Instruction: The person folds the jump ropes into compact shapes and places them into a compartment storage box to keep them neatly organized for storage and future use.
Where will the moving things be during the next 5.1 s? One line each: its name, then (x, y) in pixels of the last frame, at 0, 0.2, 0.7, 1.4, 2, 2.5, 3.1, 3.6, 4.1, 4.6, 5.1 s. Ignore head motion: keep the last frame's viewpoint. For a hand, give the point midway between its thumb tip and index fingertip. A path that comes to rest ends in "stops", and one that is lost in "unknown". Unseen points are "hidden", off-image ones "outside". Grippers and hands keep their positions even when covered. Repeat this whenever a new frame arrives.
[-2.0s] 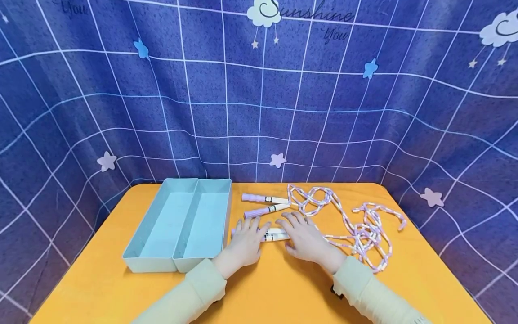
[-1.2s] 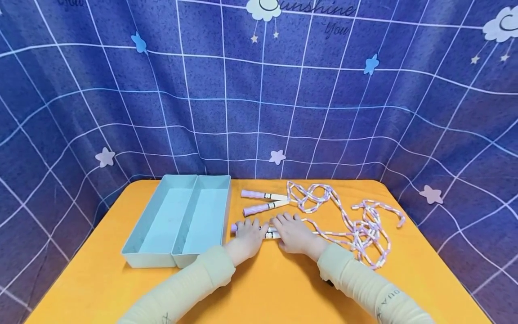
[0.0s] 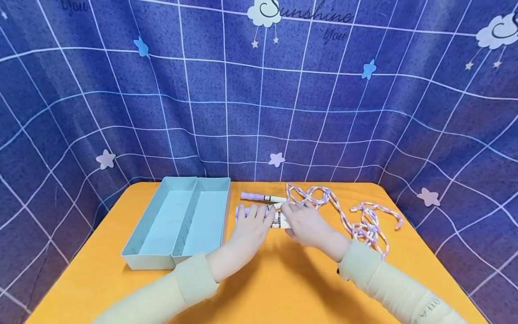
purple and white beaded jump rope: (280, 220) (281, 219) (284, 220) (288, 212) (282, 181) (274, 167) (267, 166) (280, 183) (296, 202) (303, 210) (310, 220)
left hand: (264, 214) (263, 213) (265, 210) (257, 201) (239, 173) (229, 163) (225, 164) (240, 176) (263, 191) (270, 191) (286, 203)
right hand: (280, 219) (281, 217) (284, 217) (289, 211) (300, 227) (310, 236) unknown

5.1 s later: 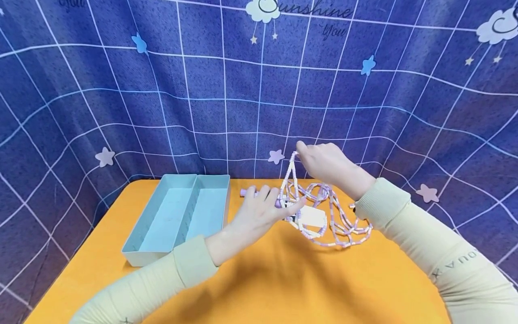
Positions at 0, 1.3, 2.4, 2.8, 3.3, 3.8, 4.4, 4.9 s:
purple and white beaded jump rope: (309, 217) (293, 198) (271, 172) (263, 169) (273, 179) (289, 197) (303, 214) (309, 221)
left hand: (285, 200) (261, 187) (238, 166) (236, 167) (244, 174) (261, 189) (273, 199) (284, 201)
right hand: (297, 156) (295, 195) (297, 222) (297, 212) (298, 190) (296, 173) (296, 163) (293, 174)

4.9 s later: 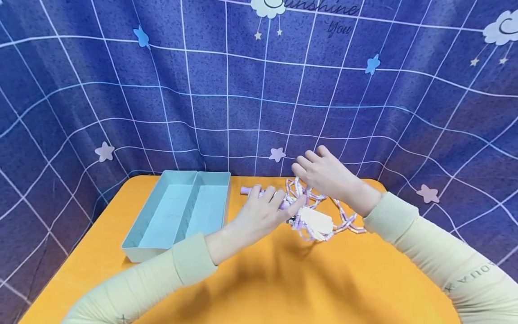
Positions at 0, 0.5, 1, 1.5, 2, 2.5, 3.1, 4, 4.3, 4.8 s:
purple and white beaded jump rope: (312, 221) (308, 218) (300, 207) (291, 190) (282, 172) (257, 154) (260, 173) (296, 198) (304, 213) (312, 227)
left hand: (287, 200) (281, 199) (273, 192) (265, 178) (255, 163) (230, 148) (239, 167) (275, 189) (283, 199) (293, 208)
right hand: (296, 172) (295, 182) (294, 197) (293, 215) (289, 228) (299, 226) (312, 199) (307, 163) (308, 153) (310, 151)

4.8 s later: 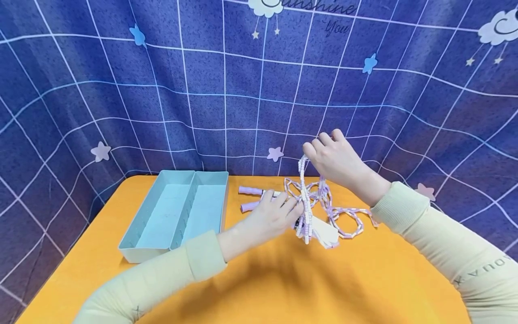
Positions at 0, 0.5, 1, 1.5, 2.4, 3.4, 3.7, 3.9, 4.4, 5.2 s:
purple and white beaded jump rope: (310, 227) (311, 226) (307, 224) (301, 202) (265, 154) (259, 169) (268, 186) (274, 193) (295, 209) (302, 230)
left hand: (291, 208) (286, 204) (284, 202) (272, 184) (237, 148) (232, 162) (244, 175) (250, 183) (270, 196) (277, 206)
right hand: (308, 151) (308, 158) (302, 169) (294, 189) (295, 214) (305, 199) (308, 178) (307, 169) (305, 159) (310, 166)

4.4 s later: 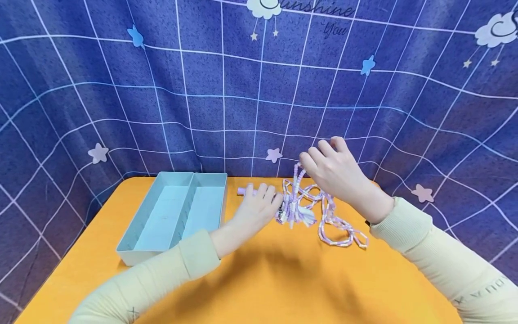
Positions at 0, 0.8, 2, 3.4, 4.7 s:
purple and white beaded jump rope: (294, 211) (301, 231) (271, 181) (254, 168) (293, 208)
left hand: (269, 198) (276, 208) (242, 176) (227, 163) (268, 195)
right hand: (304, 160) (309, 167) (319, 186) (290, 221) (302, 161)

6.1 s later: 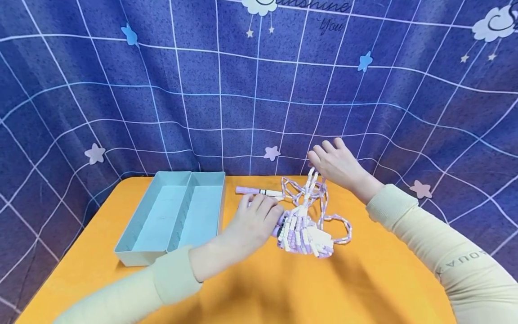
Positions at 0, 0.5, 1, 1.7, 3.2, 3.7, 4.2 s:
purple and white beaded jump rope: (302, 234) (289, 202) (270, 172) (259, 162) (287, 207) (291, 216) (290, 204)
left hand: (271, 210) (257, 193) (242, 174) (230, 167) (260, 196) (262, 201) (258, 190)
right hand: (309, 158) (307, 171) (299, 189) (284, 211) (294, 171) (309, 159) (310, 172)

